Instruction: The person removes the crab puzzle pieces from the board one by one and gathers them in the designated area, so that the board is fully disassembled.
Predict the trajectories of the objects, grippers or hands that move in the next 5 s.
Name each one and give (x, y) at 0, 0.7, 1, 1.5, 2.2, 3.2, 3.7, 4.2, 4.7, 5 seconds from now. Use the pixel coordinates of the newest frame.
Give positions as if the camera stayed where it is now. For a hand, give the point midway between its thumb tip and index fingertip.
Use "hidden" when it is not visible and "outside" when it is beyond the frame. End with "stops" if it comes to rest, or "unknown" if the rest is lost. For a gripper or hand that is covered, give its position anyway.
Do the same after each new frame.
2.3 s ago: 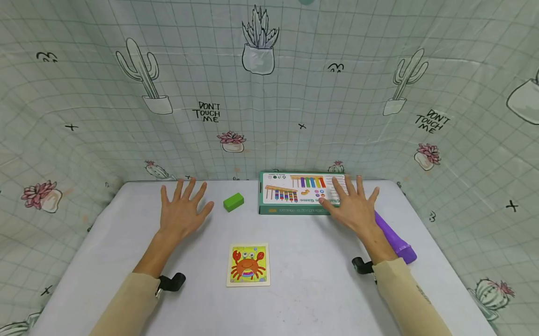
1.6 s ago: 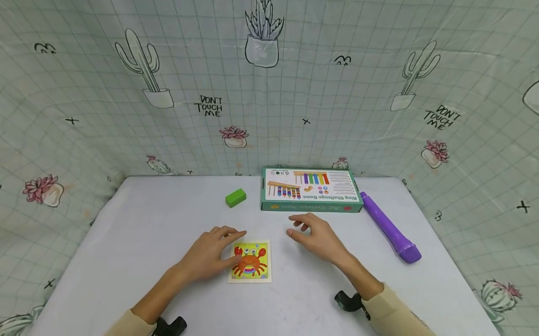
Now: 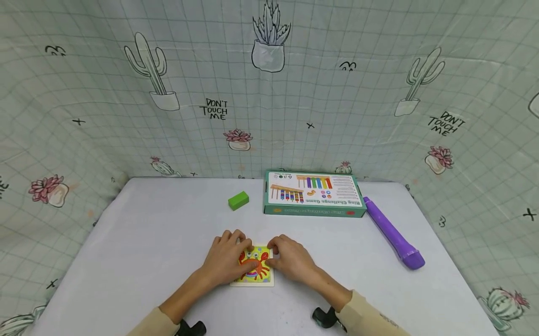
puzzle piece with red crab claw: (264, 254) (264, 254) (264, 254) (265, 253) (269, 252) (328, 246) stops
right hand: (269, 254) (269, 253) (268, 253) (269, 250) (275, 246) (331, 240) (331, 241) (331, 242) (331, 240) (323, 238)

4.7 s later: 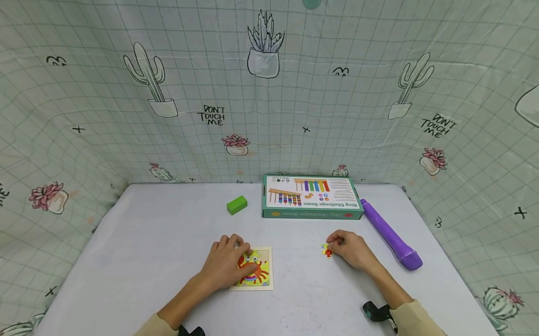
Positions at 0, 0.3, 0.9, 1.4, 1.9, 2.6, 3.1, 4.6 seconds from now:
right hand: (329, 243) (321, 240) (277, 252) (265, 257) stops

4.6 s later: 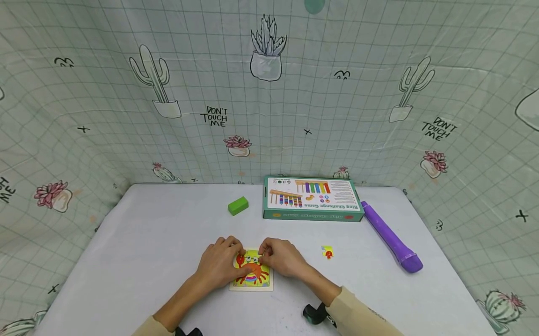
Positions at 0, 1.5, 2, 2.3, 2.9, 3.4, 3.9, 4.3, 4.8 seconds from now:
puzzle piece with crab eyes: (252, 256) (300, 246) (310, 252) stops
right hand: (263, 256) (309, 247) (319, 251) (320, 251) (321, 250) (322, 250) (322, 251) (321, 250) (303, 248)

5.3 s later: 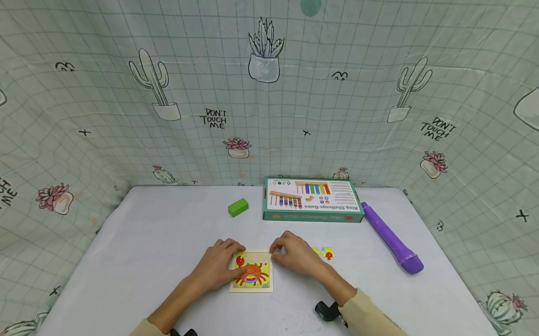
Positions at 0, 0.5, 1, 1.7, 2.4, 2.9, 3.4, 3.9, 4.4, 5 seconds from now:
puzzle piece with red crab claw: (240, 259) (240, 259) (240, 259) (240, 259) (240, 259) (240, 259) (239, 259) (242, 258) (256, 252) (280, 247)
right hand: (274, 254) (255, 261) (249, 264) (250, 263) (250, 255) (248, 253) (247, 253) (250, 251) (264, 245) (287, 241)

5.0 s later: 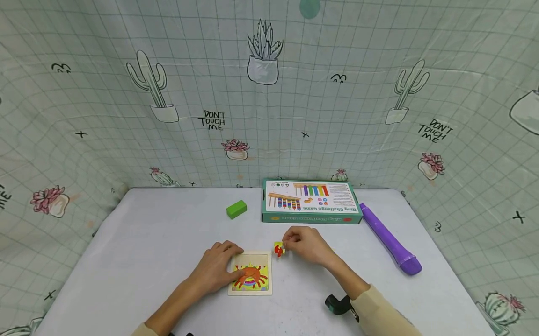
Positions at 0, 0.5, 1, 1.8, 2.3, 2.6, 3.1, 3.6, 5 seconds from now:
puzzle piece with red crab claw: (279, 249) (289, 246) (294, 252) stops
right hand: (286, 243) (295, 239) (299, 246) (301, 247) (300, 247) (299, 247) (299, 248) (301, 248) (285, 254)

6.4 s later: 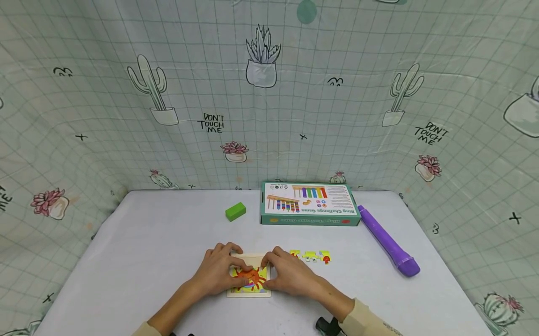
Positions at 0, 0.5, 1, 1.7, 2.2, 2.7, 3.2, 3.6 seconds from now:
puzzle piece with crab legs: (262, 274) (261, 274) (261, 274) (261, 275) (283, 265) (318, 265) (328, 270) (327, 270)
right hand: (265, 275) (266, 269) (266, 270) (267, 269) (290, 258) (323, 258) (334, 264) (332, 264)

